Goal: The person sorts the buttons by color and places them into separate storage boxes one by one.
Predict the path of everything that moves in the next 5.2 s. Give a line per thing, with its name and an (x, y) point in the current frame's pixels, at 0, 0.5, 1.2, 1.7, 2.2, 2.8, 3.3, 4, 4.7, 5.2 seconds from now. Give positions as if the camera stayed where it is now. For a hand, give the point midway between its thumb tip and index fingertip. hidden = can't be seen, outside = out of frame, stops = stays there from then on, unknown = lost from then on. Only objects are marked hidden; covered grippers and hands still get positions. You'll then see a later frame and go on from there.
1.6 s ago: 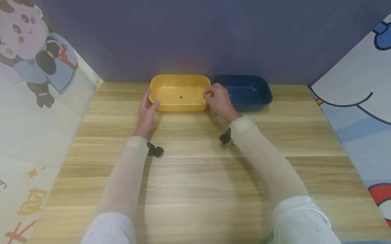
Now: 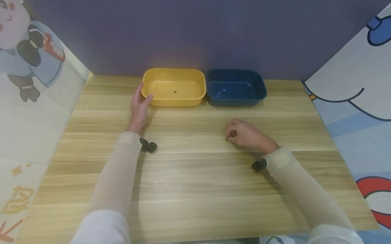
small dark green button: (226, 140) (226, 139) (226, 139) (222, 135) (209, 123) (199, 101) (195, 94) (195, 98) hidden hidden
right hand: (230, 140) (228, 140) (230, 141) (226, 136) (212, 122) (201, 102) (198, 92) (202, 86) (212, 100) (221, 115)

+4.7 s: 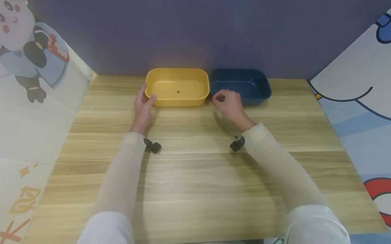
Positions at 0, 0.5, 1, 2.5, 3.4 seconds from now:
small dark green button: (236, 137) (236, 137) (236, 137) (224, 121) (198, 96)
right hand: (215, 99) (225, 115) (237, 131) (226, 121) (200, 96)

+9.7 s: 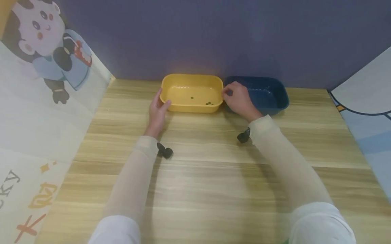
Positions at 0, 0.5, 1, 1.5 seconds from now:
right hand: (224, 93) (242, 101) (248, 115) (249, 140)

